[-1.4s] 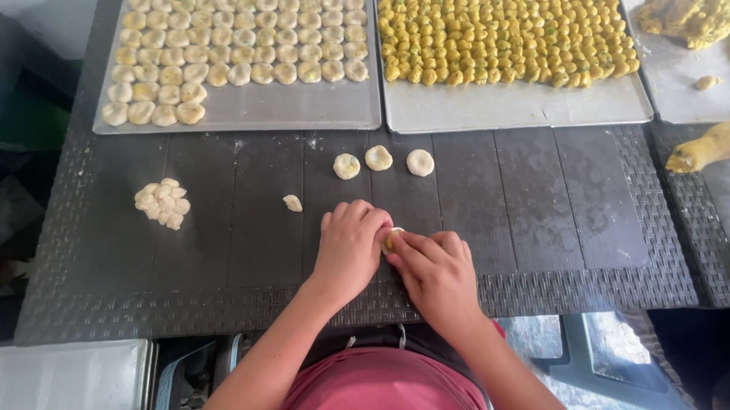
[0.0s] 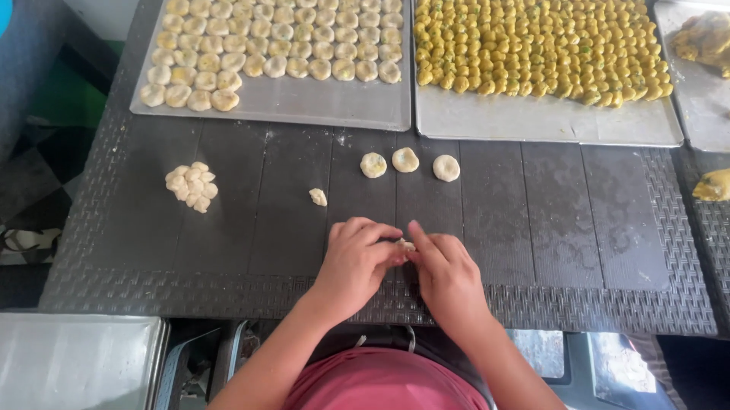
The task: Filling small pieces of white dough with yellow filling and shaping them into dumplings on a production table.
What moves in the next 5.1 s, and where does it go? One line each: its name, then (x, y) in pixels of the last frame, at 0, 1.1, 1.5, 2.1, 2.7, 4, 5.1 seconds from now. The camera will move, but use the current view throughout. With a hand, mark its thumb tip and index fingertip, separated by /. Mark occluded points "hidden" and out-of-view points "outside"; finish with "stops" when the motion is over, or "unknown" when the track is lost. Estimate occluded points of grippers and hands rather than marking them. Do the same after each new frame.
white dough piece shaped into a dumpling: (405, 245) (404, 259) (471, 169) (480, 168) stops
white dough piece shaped into a dumpling: (318, 197) (320, 197) (325, 203) (421, 233) (416, 238) (416, 244) (431, 224)
yellow filling ball: hidden hidden hidden hidden hidden (426, 234) (415, 243)
left hand: (402, 259)/(403, 258) (326, 203)/(322, 185) (328, 214)/(324, 193) (399, 251)/(402, 221) (427, 284)/(418, 230) (414, 237)/(411, 238) (433, 241)/(423, 217)
right hand: (414, 253)/(407, 238) (401, 261)/(410, 247) (470, 186)/(472, 180) (421, 242)/(420, 226) (435, 233)/(434, 197) (425, 244)/(431, 224) (429, 232)/(425, 227)

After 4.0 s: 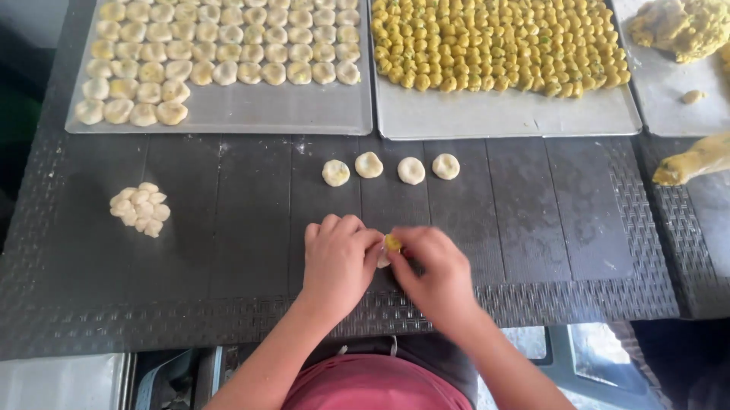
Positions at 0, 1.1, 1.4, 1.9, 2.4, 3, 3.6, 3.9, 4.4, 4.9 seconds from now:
white dough piece shaped into a dumpling: (384, 253) (391, 238) (369, 249) (373, 252) (378, 261) (373, 259) (462, 190) stops
yellow filling ball: (392, 243) (380, 255) (376, 259) hidden hidden hidden hidden hidden hidden hidden
clump of white dough pieces: (129, 207) (129, 207) (129, 207) (129, 207) (129, 207) (128, 209) (127, 210) (125, 212) (117, 235) (291, 262)
left hand: (382, 245)/(380, 246) (394, 255)/(383, 230) (374, 257)/(369, 240) (374, 249)/(375, 243) (376, 264)/(360, 225) (158, 217)/(161, 212) (151, 222)/(123, 202) (154, 217)/(141, 197) (144, 245)/(118, 231) (267, 254)/(280, 240)
right hand: (392, 253)/(397, 233) (394, 243)/(390, 237) (377, 265)/(370, 243) (382, 251)/(380, 229) (373, 254)/(381, 216) (379, 257)/(366, 238) (437, 224)/(449, 208) (397, 268)/(395, 260) (403, 266)/(399, 256) (370, 275)/(367, 252)

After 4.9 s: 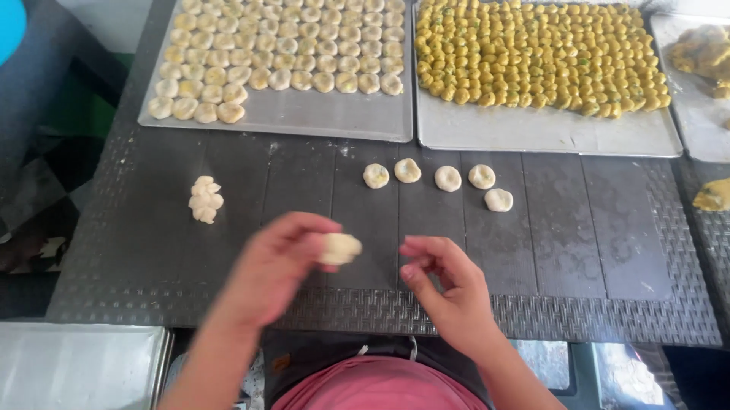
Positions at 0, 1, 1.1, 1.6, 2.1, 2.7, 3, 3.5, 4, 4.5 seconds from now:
clump of white dough pieces: (339, 248) (382, 250) (385, 252) (364, 232) (386, 253) (374, 240) (383, 243) (381, 247) (335, 236) (331, 232)
white dough strip shaped into a dumpling: hidden hidden hidden (477, 257) (450, 232) (460, 237) stops
left hand: (317, 240)/(328, 228) (376, 245)/(388, 241) (376, 246)/(391, 242) (345, 221)/(367, 223) (394, 266)/(399, 231) (372, 256)/(371, 234) (370, 257)/(371, 240) (374, 257)/(360, 249) (320, 232)/(321, 223) (335, 235)/(331, 224)
right hand: (409, 268)/(408, 246) (389, 271)/(390, 244) (399, 264)/(393, 248) (506, 265)/(518, 257) (442, 250)/(449, 230) (410, 239)/(406, 223) (411, 249)/(409, 238) (384, 266)/(387, 245) (448, 297)/(439, 289) (477, 274)/(462, 269)

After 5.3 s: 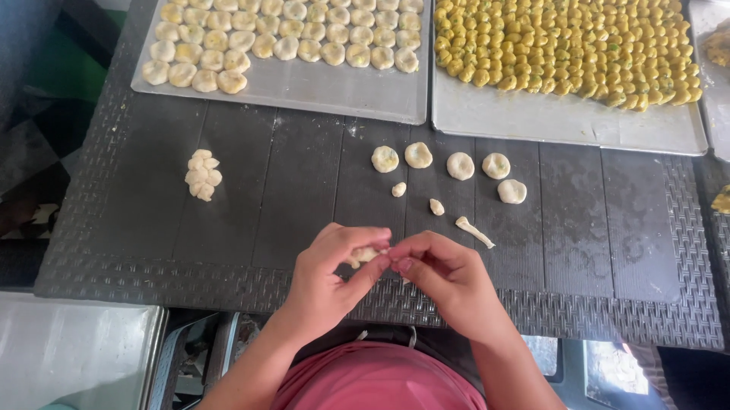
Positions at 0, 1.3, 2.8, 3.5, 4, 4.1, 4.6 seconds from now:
clump of white dough pieces: (363, 255) (375, 241) hidden hidden hidden hidden hidden
small ragged white dough piece: hidden hidden (394, 256) (353, 181) stops
white dough piece shaped into a dumpling: hidden hidden (458, 238) (407, 240) stops
left hand: (385, 260)/(384, 239) (366, 236)/(372, 230) (381, 248)/(381, 221) (407, 285)/(406, 233) (408, 290)/(409, 243) stops
right hand: (404, 263)/(392, 253) (431, 255)/(408, 238) (456, 245)/(466, 233) (401, 281)/(404, 244) (468, 99)/(476, 86) (463, 81)/(483, 72) (455, 83)/(468, 87)

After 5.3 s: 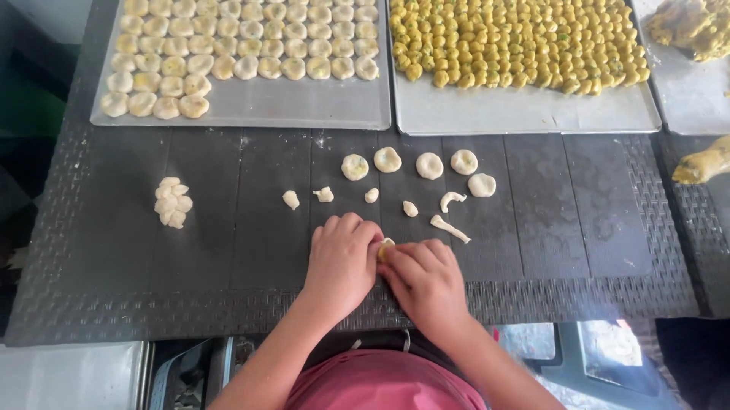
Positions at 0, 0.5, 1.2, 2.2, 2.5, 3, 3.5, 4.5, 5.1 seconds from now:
small oval white dough piece: (409, 208) (409, 208) (409, 208) (409, 208) (409, 208) (409, 208) (405, 210) (297, 228) (297, 228)
white dough strip shaped into a dumpling: (449, 229) (449, 229) (449, 229) (449, 229) (449, 229) (449, 229) (453, 226) (405, 243) (400, 246)
white dough piece shaped into a dumpling: (387, 246) (379, 259) (396, 248) (400, 259) (398, 260) (418, 253) (521, 216) stops
yellow filling ball: (383, 253) (389, 254) (399, 256) hidden hidden hidden hidden hidden hidden
left hand: (379, 245)/(378, 243) (378, 266)/(379, 250) (393, 262)/(395, 248) (388, 265)/(390, 255) (380, 260)/(388, 253) (382, 223)/(391, 217) (400, 215)/(411, 208) (377, 260)/(388, 239) (409, 291)/(412, 239)
right hand: (382, 266)/(384, 255) (379, 261)/(381, 251) (410, 265)/(395, 248) (397, 264)/(408, 236) (400, 266)/(405, 235) (429, 264)/(425, 251) (443, 237)/(432, 221) (404, 250)/(405, 241) (452, 170)/(439, 142)

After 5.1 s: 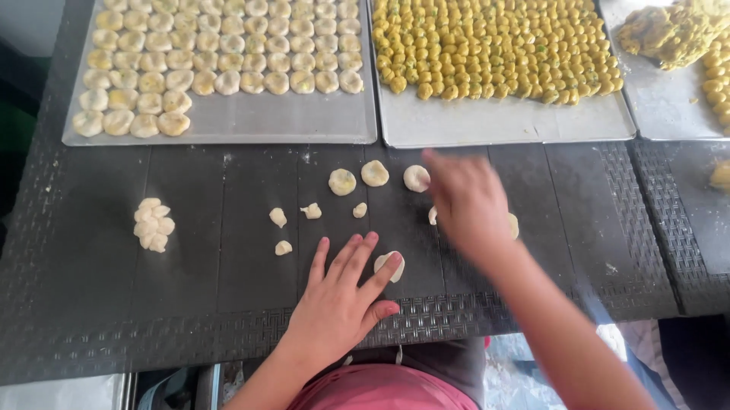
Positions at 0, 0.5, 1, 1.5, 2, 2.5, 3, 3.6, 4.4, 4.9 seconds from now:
white dough strip shaped into a dumpling: (389, 266) (387, 264) (397, 259) (395, 280) (413, 253) (397, 262) (390, 275) (385, 275) (441, 252) (480, 235)
curved white dough piece: (432, 215) (432, 215) (432, 215) (432, 215) (432, 215) (432, 215) (432, 215) (432, 215) (435, 213) (400, 238)
yellow filling ball: hidden (428, 104) (391, 271) hidden hidden hidden hidden hidden hidden hidden
left hand: (399, 307)/(400, 255) (396, 305)/(394, 266) (385, 256)/(387, 259) (380, 278)/(390, 270) (417, 273)/(415, 251) (390, 267)/(391, 263) (376, 276)/(379, 257) (362, 269)/(371, 257) (359, 272)/(367, 264) (356, 269)/(362, 262)
right hand: (439, 183)/(425, 155) (432, 111)/(431, 100) (395, 283)/(393, 270) (399, 281)/(395, 273) (414, 256)/(408, 256) (408, 273)/(400, 246) (386, 272)/(394, 236) (382, 277)/(388, 245) (433, 229)/(444, 211) (405, 240)/(400, 225)

